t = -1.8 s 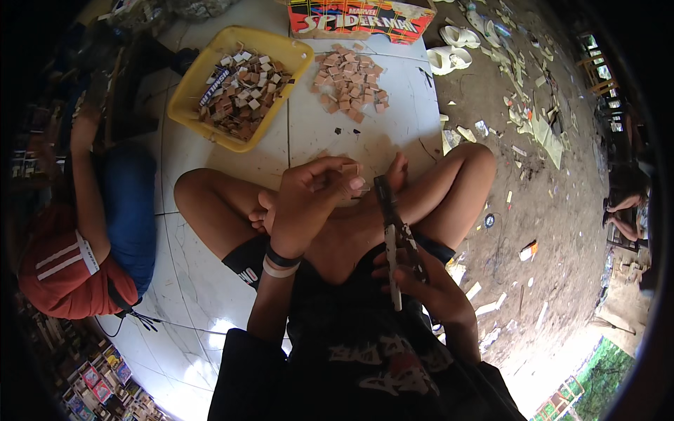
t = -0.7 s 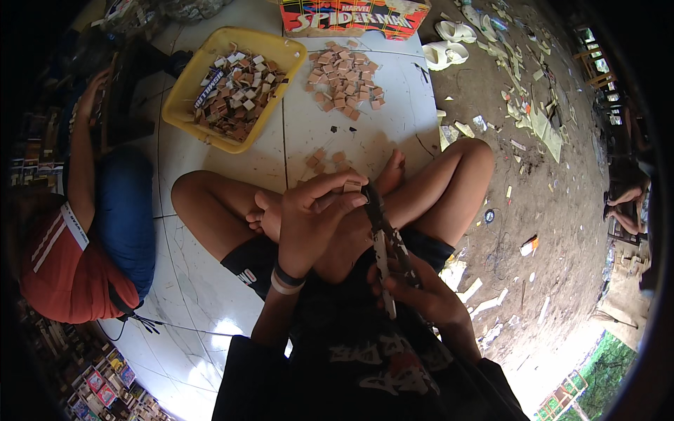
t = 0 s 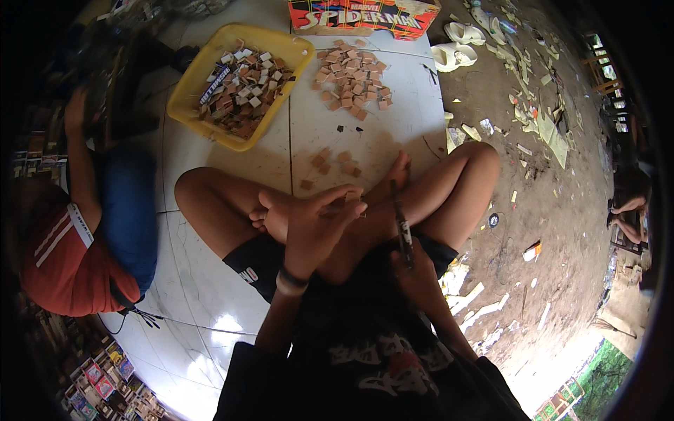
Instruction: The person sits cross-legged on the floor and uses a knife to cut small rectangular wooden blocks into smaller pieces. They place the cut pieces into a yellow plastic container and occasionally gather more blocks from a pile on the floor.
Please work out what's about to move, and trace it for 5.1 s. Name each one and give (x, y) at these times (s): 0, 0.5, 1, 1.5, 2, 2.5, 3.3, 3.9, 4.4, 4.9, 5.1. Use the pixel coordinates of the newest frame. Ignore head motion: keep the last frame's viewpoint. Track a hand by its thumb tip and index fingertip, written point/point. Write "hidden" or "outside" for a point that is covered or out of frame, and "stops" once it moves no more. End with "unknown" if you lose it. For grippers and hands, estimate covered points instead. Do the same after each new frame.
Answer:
metal pliers with worn handles: (402, 224) (408, 220) (395, 220) (392, 219) (392, 218) (391, 217) (385, 206) (391, 215) (391, 218) (383, 233) (385, 230)
small wooden square with wire: hidden hidden (355, 160) (368, 172) (367, 173) (364, 173) (358, 169) (345, 155) (345, 162) (349, 165) (357, 161)
left hand: (359, 211)/(356, 192) (346, 171)/(355, 162) (356, 165)/(351, 152) (363, 179)/(360, 165) (364, 180)/(361, 173) (359, 181)/(356, 170) (354, 167)/(355, 154) (347, 159)/(348, 150) (356, 164)/(354, 147) (361, 175)/(365, 160) (353, 162)/(358, 154)
right hand: (392, 252)/(398, 241) (395, 250)/(396, 239) (384, 253)/(392, 222) (382, 254)/(392, 217) (383, 252)/(392, 220) (382, 250)/(394, 220) (391, 240)/(402, 197) (391, 254)/(398, 203) (390, 257)/(395, 208) (391, 279)/(371, 266) (390, 277)/(371, 260)

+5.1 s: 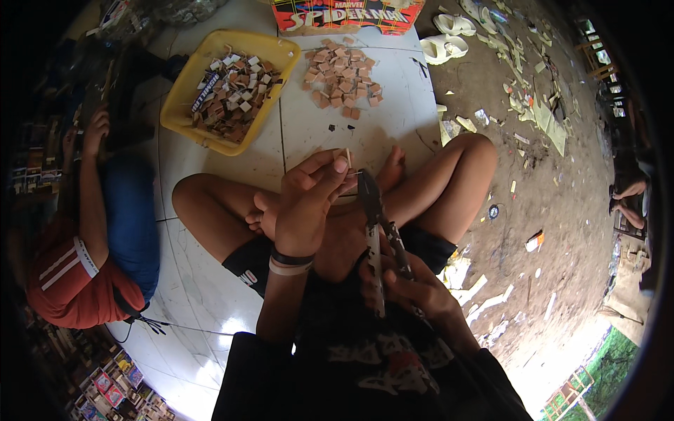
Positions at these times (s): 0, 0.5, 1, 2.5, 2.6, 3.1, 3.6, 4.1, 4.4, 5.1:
metal pliers with worn handles: (378, 227) (382, 226) (382, 227) (413, 209) (411, 209) (390, 214) (385, 214) stops
small wooden square with wire: (347, 159) (360, 176) (358, 178) hidden hidden hidden hidden hidden hidden hidden
left hand: (342, 161)/(348, 152) (361, 185)/(363, 169) (358, 188)/(362, 171) (347, 167)/(351, 161) (347, 164)/(347, 160) (349, 175)/(352, 161) stops
right hand: (385, 274)/(366, 258) (390, 267)/(376, 243) (387, 269)/(373, 242) (400, 234)/(397, 225) (397, 235)/(395, 226) (385, 248)/(389, 222) (380, 252)/(384, 223) stops

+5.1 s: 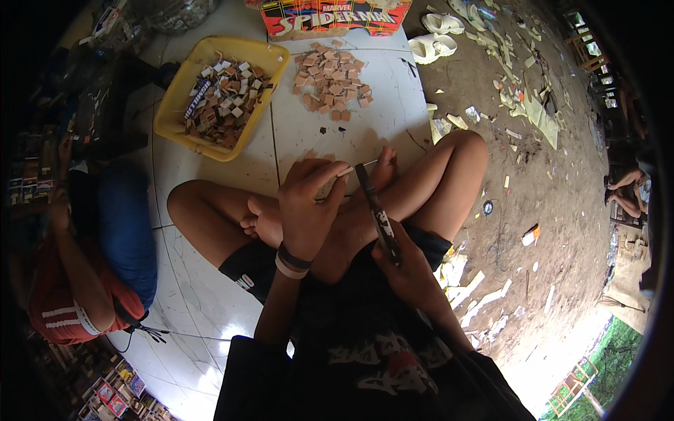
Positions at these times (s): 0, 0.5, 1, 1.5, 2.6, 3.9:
metal pliers with worn handles: (377, 214) (376, 214) (375, 214) (362, 208) (372, 216) (373, 225)
small wooden square with wire: (343, 172) (341, 173) (340, 173) (331, 171) (315, 164) (331, 167)
left hand: (340, 177)/(343, 162) (336, 179)/(340, 162) (337, 178)/(340, 162) (326, 176)/(323, 164) (319, 168)/(315, 156) (325, 174)/(333, 165)
right hand: (374, 251)/(379, 218) (373, 252)/(377, 218) (371, 253)/(374, 221) (380, 248)/(377, 193) (374, 261)/(374, 208) (383, 273)/(367, 242)

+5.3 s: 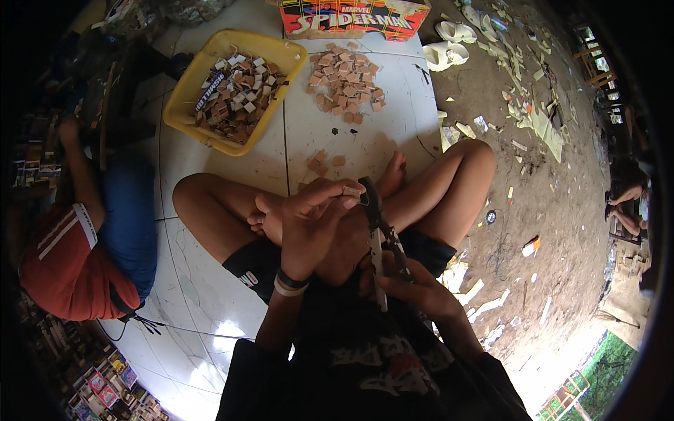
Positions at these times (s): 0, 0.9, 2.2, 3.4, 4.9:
metal pliers with worn handles: (379, 229) (376, 225) (397, 223) (385, 215) (390, 216)
small wooden square with wire: (351, 192) (339, 173) hidden hidden hidden
small wooden square with wire: (339, 161) (339, 161) (339, 161) (356, 171) (327, 159)
left hand: (351, 200)/(355, 187) (342, 187)/(345, 171) (335, 155)/(330, 138) (352, 179)/(347, 166) (333, 165)/(330, 147)
right hand: (380, 278)/(368, 271) (381, 268)/(367, 248) (396, 249)/(385, 231) (378, 253)/(390, 202) (391, 255)/(395, 201)

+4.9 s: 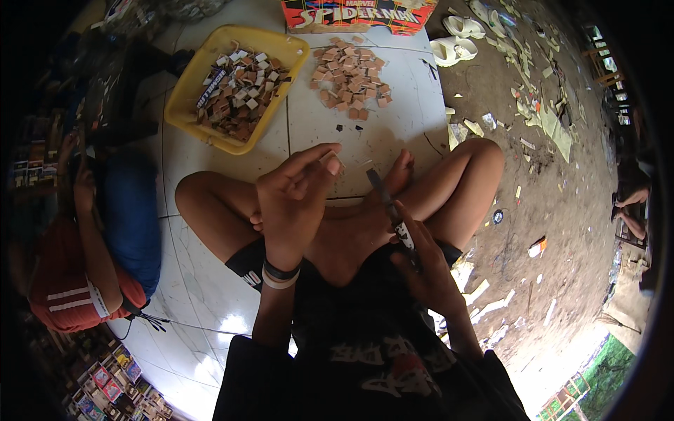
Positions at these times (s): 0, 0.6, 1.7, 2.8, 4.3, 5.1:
metal pliers with worn handles: (395, 218) (391, 216) (390, 233) (393, 230) (400, 213) (397, 222)
small wooden square with wire: (330, 159) (335, 163) (355, 170) (366, 187) hidden hidden
small wooden square with wire: hidden hidden hidden hidden (326, 150) (366, 179)
left hand: (336, 166)/(333, 147) (342, 170)/(341, 151) (348, 172)/(353, 163) (366, 192)/(369, 182) (329, 156)/(330, 146) (364, 185)/(368, 171)
right hand: (395, 257)/(400, 202) (387, 257)/(397, 204) (396, 285)/(377, 256) (397, 275)/(387, 244) (388, 245)/(390, 232) (392, 260)/(396, 231)

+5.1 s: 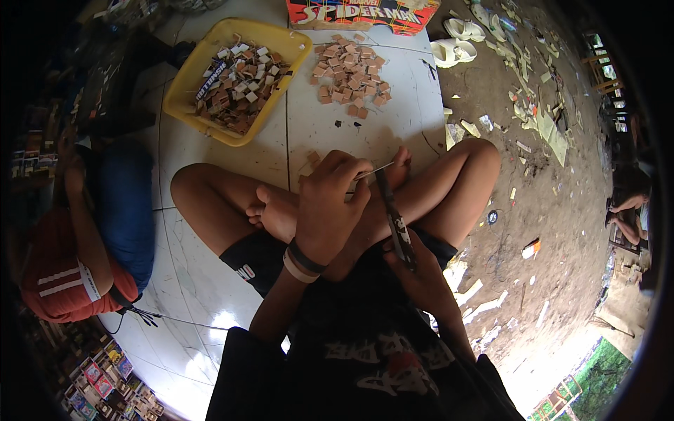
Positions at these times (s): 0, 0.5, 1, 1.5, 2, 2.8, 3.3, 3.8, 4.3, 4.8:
metal pliers with worn handles: (394, 218) (393, 218) (389, 223) (401, 214) (394, 223) (398, 220) (395, 235) (392, 233) (390, 224) (387, 224)
small wooden square with wire: (364, 174) (363, 176) (363, 170) (345, 163) (332, 173) (338, 172) (347, 172) (345, 170) (330, 160) (357, 185)
left hand: (362, 180)/(367, 166) (361, 181)/(368, 166) (363, 175)/(367, 158) (345, 165)/(345, 154) (334, 170)/(335, 175) (352, 178)/(352, 161) (365, 184)/(370, 160) (356, 181)/(366, 179) (332, 171)/(338, 164) (356, 195)/(358, 183)
right hand: (389, 256)/(392, 227) (389, 256)/(394, 223) (378, 274)/(369, 233) (392, 239)/(412, 189) (393, 265)/(397, 210) (393, 256)/(397, 209) (408, 284)/(381, 232) (406, 283)/(374, 234) (391, 275)/(386, 243) (389, 277)/(379, 244)

